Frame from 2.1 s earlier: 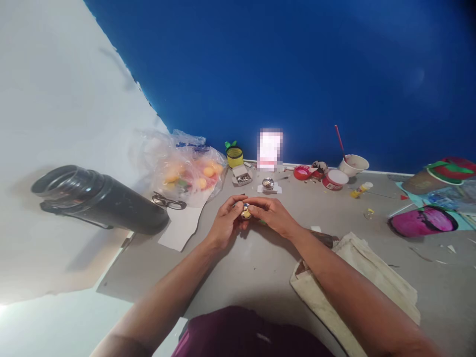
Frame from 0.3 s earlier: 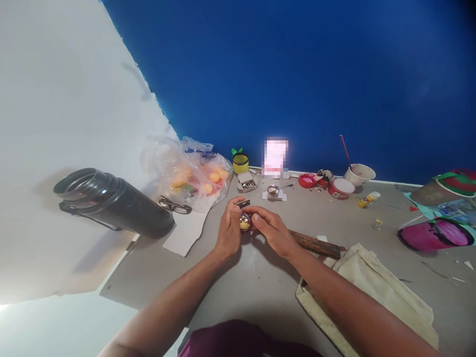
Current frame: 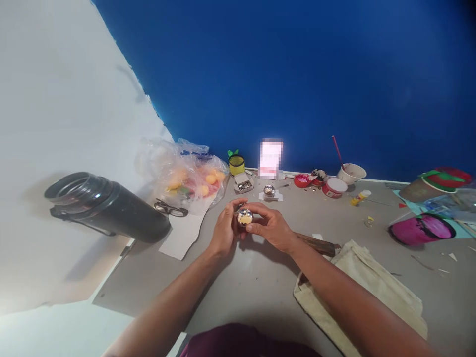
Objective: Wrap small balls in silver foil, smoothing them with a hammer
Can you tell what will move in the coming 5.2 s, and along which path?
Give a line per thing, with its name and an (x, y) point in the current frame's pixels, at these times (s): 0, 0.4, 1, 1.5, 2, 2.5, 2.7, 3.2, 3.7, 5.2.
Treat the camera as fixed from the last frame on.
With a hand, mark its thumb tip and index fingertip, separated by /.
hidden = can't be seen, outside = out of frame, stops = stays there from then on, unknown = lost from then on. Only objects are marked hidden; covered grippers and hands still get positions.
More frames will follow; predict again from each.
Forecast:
small yellow ball with silver covering: (245, 216) (250, 214) (256, 220) (257, 223) (258, 222) (261, 219) (260, 220) (260, 218) (258, 215) (231, 193)
left hand: (230, 201)/(247, 201) (245, 209)/(248, 197) (256, 217)/(250, 198) (256, 219)/(252, 200) (257, 219)/(255, 202) (262, 224)/(257, 202) (264, 226)/(257, 204) (261, 225)/(256, 198) (258, 221)/(256, 198) (237, 195)/(235, 187)
right hand: (245, 228)/(239, 213) (250, 225)/(244, 205) (258, 204)/(243, 213) (259, 205)/(244, 214) (261, 204)/(249, 218) (265, 197)/(247, 212) (265, 198)/(245, 211) (271, 197)/(248, 211) (266, 201)/(248, 214) (255, 217)/(254, 221)

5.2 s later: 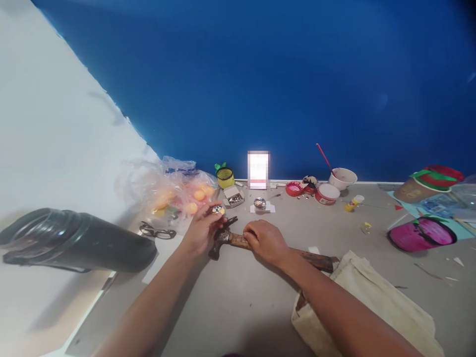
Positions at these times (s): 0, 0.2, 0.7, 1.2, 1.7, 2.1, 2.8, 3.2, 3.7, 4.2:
small yellow ball with silver covering: (218, 211) hidden hidden hidden (233, 240) (229, 236) (231, 241) (231, 242) (232, 241) hidden
silver thumbtack: hidden hidden hidden (239, 217) (237, 222) (242, 232) hidden hidden hidden hidden
left hand: (224, 214)/(222, 204) (230, 199)/(230, 204) (236, 199)/(236, 207) (241, 209)/(240, 213) (238, 217)/(246, 229) (226, 222)/(238, 225) (225, 225)/(236, 239) (228, 226)/(238, 241) stops
right hand: (247, 234)/(246, 239) (247, 234)/(245, 238) (246, 236)/(245, 238) (248, 227)/(244, 225) (249, 223)/(243, 226) (241, 230)/(244, 231) (232, 243)/(236, 242) (233, 244)/(235, 243) stops

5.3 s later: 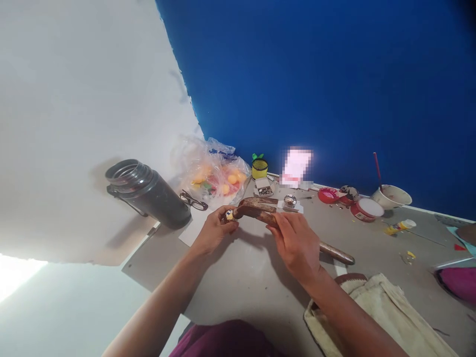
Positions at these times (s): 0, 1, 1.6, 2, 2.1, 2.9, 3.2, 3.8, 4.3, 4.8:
small yellow ball with silver covering: (229, 215) (229, 214) hidden hidden hidden (262, 226) (263, 219) stops
claw hammer with wooden handle: (290, 227) (303, 235) (308, 246) stops
silver thumbtack: hidden hidden hidden hidden hidden (267, 210) (271, 219) (268, 223) (270, 222) (271, 220)
left hand: (238, 226)/(239, 212) (238, 222)/(236, 205) (257, 187)/(258, 194) (262, 191)/(261, 195) (263, 187)/(263, 192) (270, 207)/(271, 221) (267, 219)/(269, 210) (270, 224)/(265, 210) stops
right hand: (271, 224)/(271, 214) (276, 221)/(275, 212) (265, 235)/(265, 232) (265, 236)/(265, 232) (265, 237)/(265, 232) (272, 220)/(268, 219) (272, 218)/(271, 220) (268, 224)/(268, 220) (269, 222)/(269, 219) (272, 221)/(273, 220)

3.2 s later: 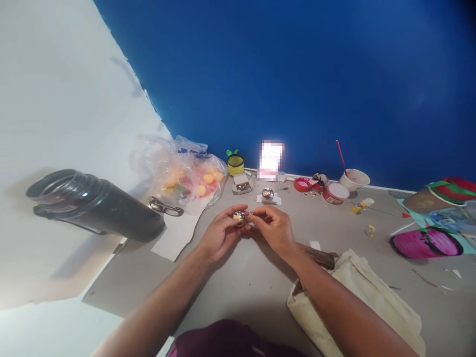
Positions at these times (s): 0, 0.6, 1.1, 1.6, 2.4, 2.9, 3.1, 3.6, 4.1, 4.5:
small yellow ball with silver covering: (239, 218) (238, 215) (239, 217) (240, 216) (241, 219) (241, 220) (240, 221) (240, 219) (211, 210) (205, 219)
claw hammer with wooden handle: (281, 244) (281, 244) (281, 244) (281, 244) (281, 244) (281, 244) (281, 244) (281, 244) (275, 241) (262, 225)
left hand: (243, 218)/(246, 208) (247, 222)/(243, 208) (247, 223)/(242, 210) (249, 224)/(241, 211) (248, 224)/(247, 212) (247, 224)/(247, 213) (246, 224)/(246, 214) (248, 224)/(243, 212) (221, 217)/(217, 202) (213, 227)/(213, 214)
right hand: (249, 216)/(249, 217) (244, 222)/(246, 218) (245, 220)/(247, 217) (248, 219)/(251, 218) (247, 221)/(250, 224) (246, 221)/(249, 226) (244, 221)/(248, 225) (249, 215)/(252, 214) (247, 240)/(250, 232) (251, 220)/(249, 209)

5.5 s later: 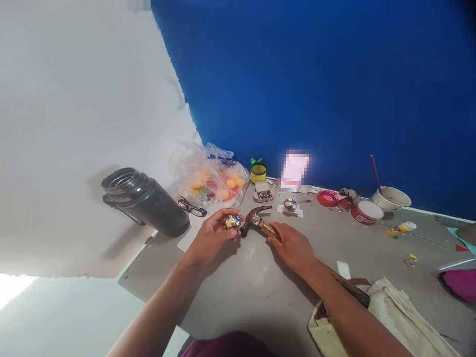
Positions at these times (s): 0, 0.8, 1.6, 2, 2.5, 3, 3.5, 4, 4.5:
small yellow ball with silver covering: (231, 222) hidden hidden hidden hidden hidden (267, 220) (263, 215) (267, 221)
silver thumbtack: hidden hidden hidden hidden hidden (281, 206) (283, 215) (277, 220) (279, 222)
left hand: (239, 232)/(237, 216) (262, 194)/(263, 199) (262, 194)/(264, 198) (264, 193)/(266, 198) (263, 191)/(265, 196) (277, 203)/(278, 206) (276, 226)/(276, 214) (270, 224)/(269, 206) (275, 230)/(274, 214)
right hand: (270, 238)/(268, 231) (267, 240)/(268, 236) (266, 241)/(268, 236) (266, 241)/(268, 236) (265, 240)/(268, 233) (280, 216)/(279, 218) (282, 216)/(282, 219) (277, 221)/(277, 221) (279, 222)/(279, 221)

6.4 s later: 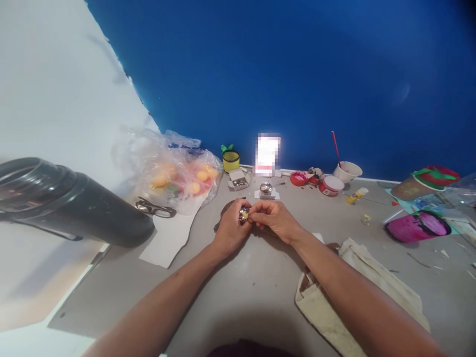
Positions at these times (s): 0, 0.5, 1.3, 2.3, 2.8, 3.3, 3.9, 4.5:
small yellow ball with silver covering: (244, 215) (243, 215) (240, 212) (216, 202) (211, 196) (201, 193) (210, 195) hidden
claw hammer with wooden handle: (275, 236) (275, 236) (275, 236) (281, 211) (284, 212) (274, 236) (276, 236) (273, 232)
left hand: (253, 217)/(250, 210) (252, 217)/(249, 211) (248, 216)/(245, 207) (225, 209)/(228, 200) (221, 205)/(221, 188) (201, 190)/(209, 183) (205, 185)/(216, 184) (239, 184)/(243, 186)
right hand: (250, 217)/(251, 216) (247, 218)/(250, 217) (251, 210)/(251, 212) (260, 206)/(255, 196) (263, 205)/(260, 193) (251, 231)/(244, 224) (248, 231)/(245, 228) (242, 230)/(243, 222)

